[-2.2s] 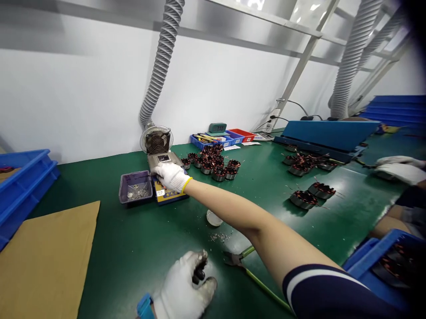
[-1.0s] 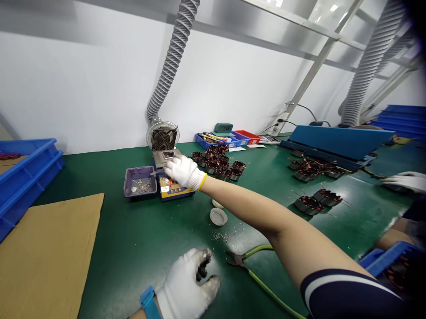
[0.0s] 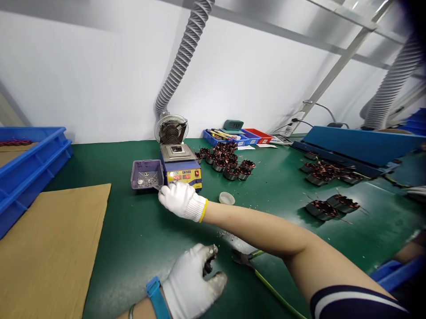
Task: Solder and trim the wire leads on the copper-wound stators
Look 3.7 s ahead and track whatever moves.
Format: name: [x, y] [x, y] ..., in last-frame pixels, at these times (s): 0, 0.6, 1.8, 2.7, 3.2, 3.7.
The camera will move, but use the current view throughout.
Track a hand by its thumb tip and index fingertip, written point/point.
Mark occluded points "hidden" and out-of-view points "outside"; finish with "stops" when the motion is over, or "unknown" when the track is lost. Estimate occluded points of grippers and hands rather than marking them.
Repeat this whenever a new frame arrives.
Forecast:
copper-wound stator: [243, 173] [243, 173] [218, 288] [211, 291] [217, 305] [218, 301]
thin metal solder scraper: [155, 187] [190, 159] [185, 160] stops
left hand: [218, 276]/[218, 264] [212, 263]/[216, 253] unknown
right hand: [164, 195]/[165, 195] [202, 164]/[196, 156] outside/[236, 268] [287, 286]/[242, 292] outside/[254, 300] outside/[259, 306]

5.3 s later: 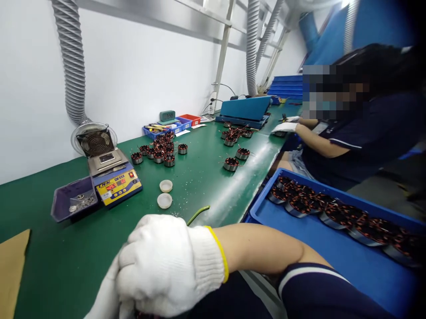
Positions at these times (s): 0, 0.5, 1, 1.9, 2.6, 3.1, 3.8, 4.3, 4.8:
copper-wound stator: hidden [143, 283] [146, 272] [138, 291] [132, 285] [130, 283] [129, 265] [125, 264] [124, 265]
right hand: [133, 299]/[141, 282] [130, 270]/[139, 258] [128, 250]/[140, 246] [138, 255]/[137, 254] [126, 266]/[128, 256] [116, 260]/[123, 253] [140, 224]/[145, 229] [146, 247]/[148, 249] [148, 248]/[145, 246]

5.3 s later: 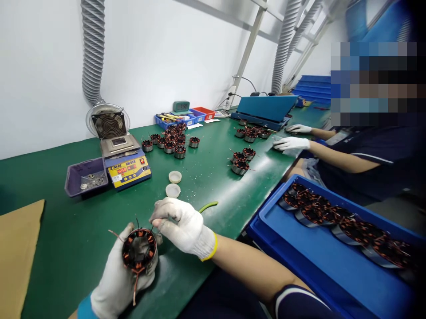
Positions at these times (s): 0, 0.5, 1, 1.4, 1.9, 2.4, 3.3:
copper-wound stator: [140, 250] [147, 269] [152, 258] [153, 237] [146, 233] [144, 229] [132, 228]
green-handled cutting pliers: [205, 208] [205, 208] [205, 208] [205, 208] [198, 223] [204, 217] [177, 252]
right hand: [155, 220]/[154, 225] [148, 263]/[155, 253] [148, 243]/[153, 237] [197, 187]/[198, 198] [219, 241]/[203, 205] [211, 223]/[211, 216] [177, 273]/[162, 252]

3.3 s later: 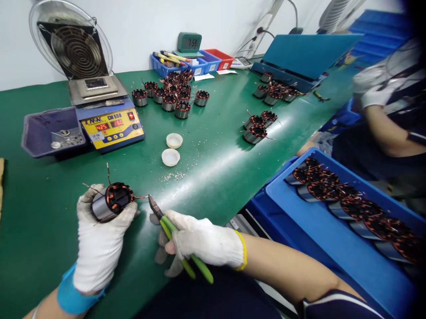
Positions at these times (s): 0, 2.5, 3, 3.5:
copper-wound stator: [113, 202] hidden [126, 254] [121, 271]
green-handled cutting pliers: [169, 229] [189, 231] [189, 232] [185, 236]
right hand: [168, 254]/[151, 227] [198, 258]/[170, 240] [190, 252]/[168, 237] [197, 260]/[169, 244]

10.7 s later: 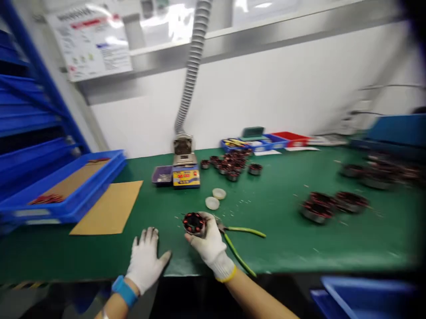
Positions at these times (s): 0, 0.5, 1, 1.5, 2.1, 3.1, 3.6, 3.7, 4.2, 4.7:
copper-wound stator: [194, 224] [219, 193] [226, 195] [221, 191] [218, 184] [187, 141] [181, 145] [181, 143] [181, 145] [190, 140]
left hand: [167, 249]/[157, 229] [198, 240]/[193, 212] [198, 236]/[196, 217] [196, 235]/[197, 218] [195, 233]/[197, 217] [196, 240]/[204, 218] [202, 238]/[203, 216] [202, 237]/[203, 216] [200, 235]/[203, 217] [200, 234]/[203, 217]
right hand: [186, 232]/[197, 214] [213, 201]/[221, 184] [227, 204]/[221, 188] [221, 201]/[218, 187] [218, 193]/[215, 178] [189, 144]/[190, 143] [187, 150]/[184, 148] [188, 149]/[185, 147] [189, 151]/[185, 150] [188, 145]/[192, 141]

